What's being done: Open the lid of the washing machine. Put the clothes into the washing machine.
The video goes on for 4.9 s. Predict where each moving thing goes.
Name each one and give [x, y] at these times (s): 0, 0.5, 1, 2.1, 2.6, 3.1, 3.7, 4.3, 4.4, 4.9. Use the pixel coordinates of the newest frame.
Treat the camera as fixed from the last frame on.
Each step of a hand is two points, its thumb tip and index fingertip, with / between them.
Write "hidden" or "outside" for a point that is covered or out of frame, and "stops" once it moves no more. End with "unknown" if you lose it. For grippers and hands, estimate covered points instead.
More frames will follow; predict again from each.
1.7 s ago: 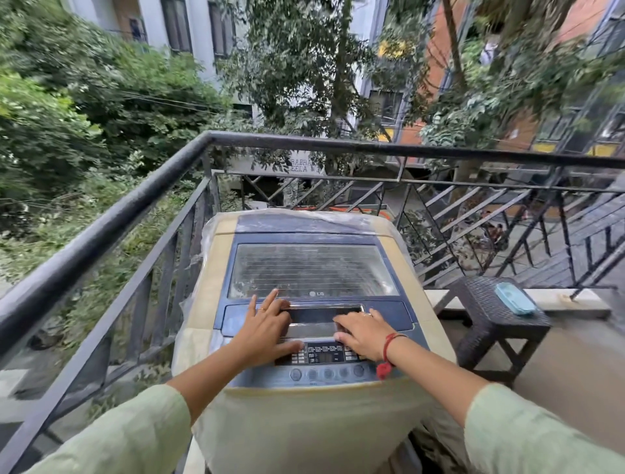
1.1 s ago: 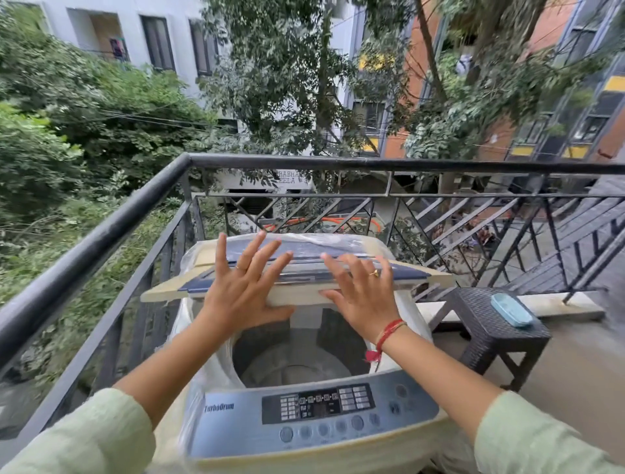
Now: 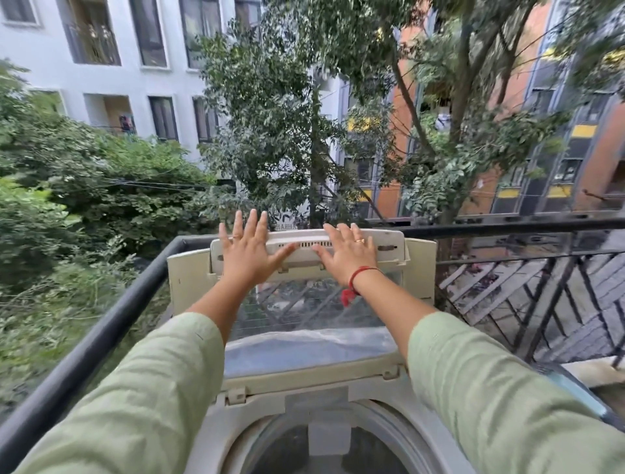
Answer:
washing machine lid with window: [303, 308] [308, 314] [313, 321] [311, 307] stops
left hand: [295, 244]/[262, 210] [290, 269]/[262, 219] [286, 306]/[263, 245] outside outside outside outside outside outside outside
right hand: [315, 244]/[327, 224] [319, 248]/[333, 224] [329, 259]/[343, 219] outside outside outside outside outside outside outside

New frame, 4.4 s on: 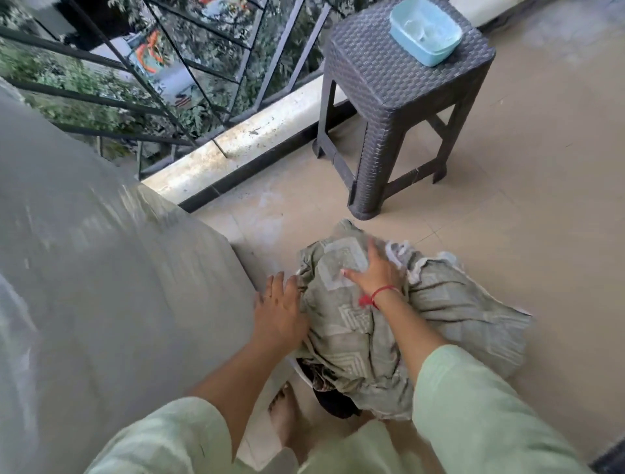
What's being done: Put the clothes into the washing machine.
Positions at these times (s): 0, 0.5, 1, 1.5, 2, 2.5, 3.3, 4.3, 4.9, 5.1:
beige and white patterned bedsheet: [376, 318] [363, 335] [400, 412] hidden hidden outside outside hidden hidden outside
left hand: [303, 308]/[289, 272] [320, 255]/[295, 237] [339, 309]/[338, 294] unknown
right hand: [345, 267]/[370, 245] [402, 323]/[395, 295] [583, 302]/[559, 247] unknown

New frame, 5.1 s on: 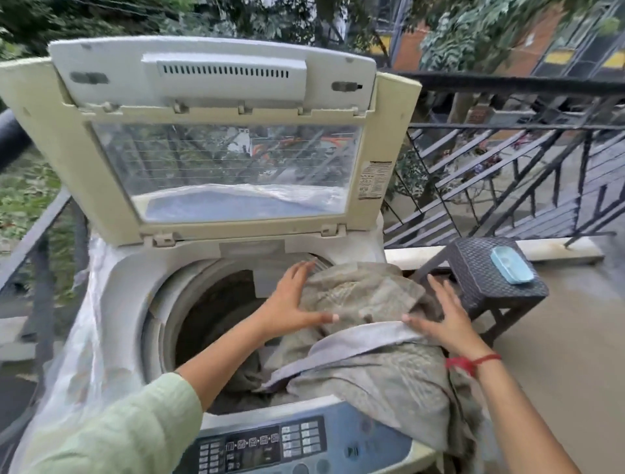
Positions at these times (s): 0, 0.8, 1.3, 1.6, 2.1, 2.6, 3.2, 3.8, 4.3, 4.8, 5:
beige and white patterned bedsheet: [366, 352] [320, 302] [395, 345] [402, 351] [468, 287] [354, 344] [366, 341] [350, 336] [310, 288] [342, 345] [375, 344]
left hand: [343, 323]/[324, 263] [220, 260]/[214, 226] [387, 350]/[374, 280] [434, 345]/[420, 307] [335, 262]/[345, 241] [276, 328]/[270, 289] [331, 287]/[328, 279] [328, 359]/[319, 274] [275, 251]/[265, 227] [297, 324]/[298, 312] [378, 319]/[371, 275]
right hand: [398, 321]/[417, 285] [277, 237]/[286, 223] [441, 341]/[459, 300] [429, 380]/[425, 349] [494, 272]/[497, 228] [354, 321]/[347, 289] [415, 325]/[414, 333] [396, 304]/[395, 301] [320, 216]/[322, 216] [337, 298]/[338, 273] [432, 313]/[445, 300]

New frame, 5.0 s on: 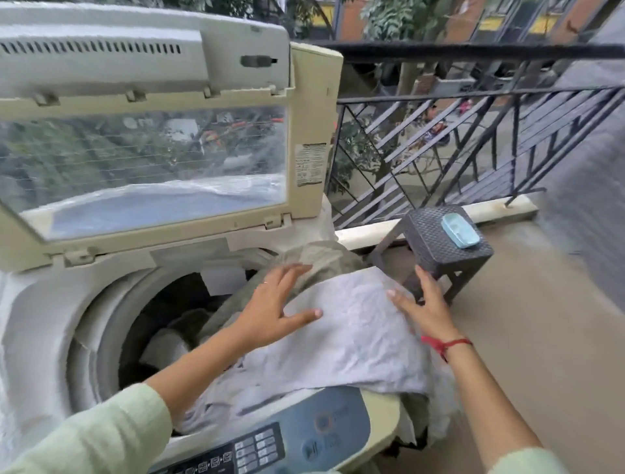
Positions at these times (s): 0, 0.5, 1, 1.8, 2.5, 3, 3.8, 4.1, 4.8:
beige and white patterned bedsheet: [327, 337] [337, 311] [281, 329] [302, 315] [285, 325] [313, 323] [186, 245] [240, 339] [220, 341]
left hand: [327, 312]/[318, 266] [303, 264]/[315, 256] [152, 367]/[181, 348] [305, 305]/[304, 282] [213, 379]/[215, 351] [372, 313]/[361, 282] [113, 301]/[101, 291] [198, 361]/[201, 346] [163, 307]/[168, 288]
right hand: [383, 295]/[396, 279] [406, 225]/[408, 242] [245, 382]/[237, 373] [356, 287]/[366, 293] [243, 330]/[237, 307] [378, 343]/[363, 354] [194, 293]/[189, 285] [253, 329]/[243, 319] [235, 379]/[232, 370]

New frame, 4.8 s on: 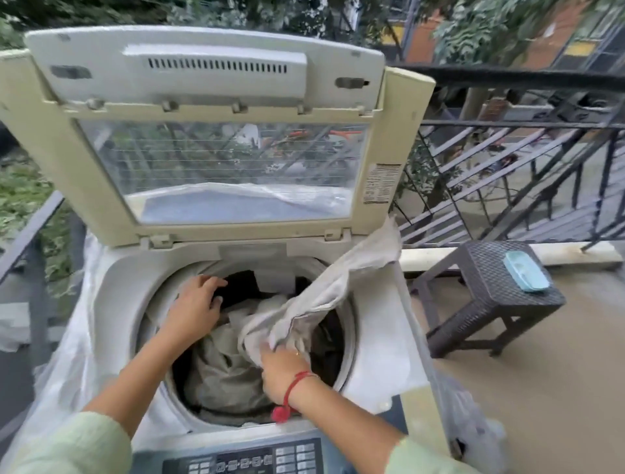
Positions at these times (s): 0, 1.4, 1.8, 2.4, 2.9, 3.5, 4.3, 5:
beige and white patterned bedsheet: [264, 342] [267, 373] [262, 366] [275, 357] stops
black garment: hidden hidden hidden [429, 403] [429, 403] [431, 406] [428, 424] [558, 336]
red checked cloth: hidden hidden hidden [424, 438] [424, 438] [422, 442] [489, 441] outside
left hand: [217, 299]/[223, 283] [254, 375]/[248, 330] [260, 335]/[261, 329] [433, 354]/[463, 348] [454, 413]/[445, 411] [407, 409]/[402, 397] [436, 387]/[437, 383] outside
right hand: [274, 383]/[271, 373] [282, 380]/[289, 340] [264, 309]/[265, 301] [565, 397]/[553, 381] outside [416, 427]/[418, 400] [522, 436]/[515, 438] outside

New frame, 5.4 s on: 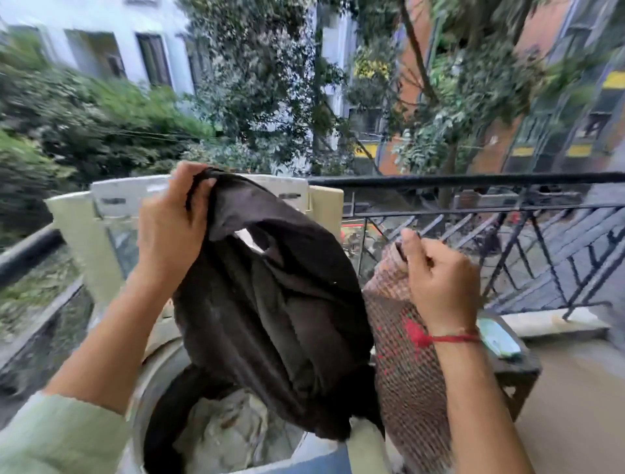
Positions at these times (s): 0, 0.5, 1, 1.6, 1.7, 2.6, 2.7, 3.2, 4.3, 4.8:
black garment: [273, 308] [39, 382] [150, 382] [216, 410] [216, 422] [252, 400] [220, 371] [117, 403] stops
red checked cloth: [405, 362] [243, 365] [284, 357] [320, 364] [326, 346] [370, 353] [334, 347] [235, 325] [230, 417] [243, 418]
left hand: [194, 185]/[193, 178] [67, 258]/[71, 251] [122, 355]/[122, 338] [168, 390]/[170, 377] [201, 394]/[205, 373] [303, 346]/[311, 339] [244, 313]/[256, 302] [178, 401]/[187, 365] [196, 437]/[205, 417] [362, 369]/[365, 362]
right hand: [392, 233]/[404, 268] [168, 316]/[160, 263] [270, 255]/[264, 246] [319, 316]/[303, 294] [347, 286]/[335, 269] [406, 285]/[402, 280] [383, 279]/[379, 275] [255, 276]/[250, 270] [275, 408]/[271, 397] [411, 368]/[405, 358]

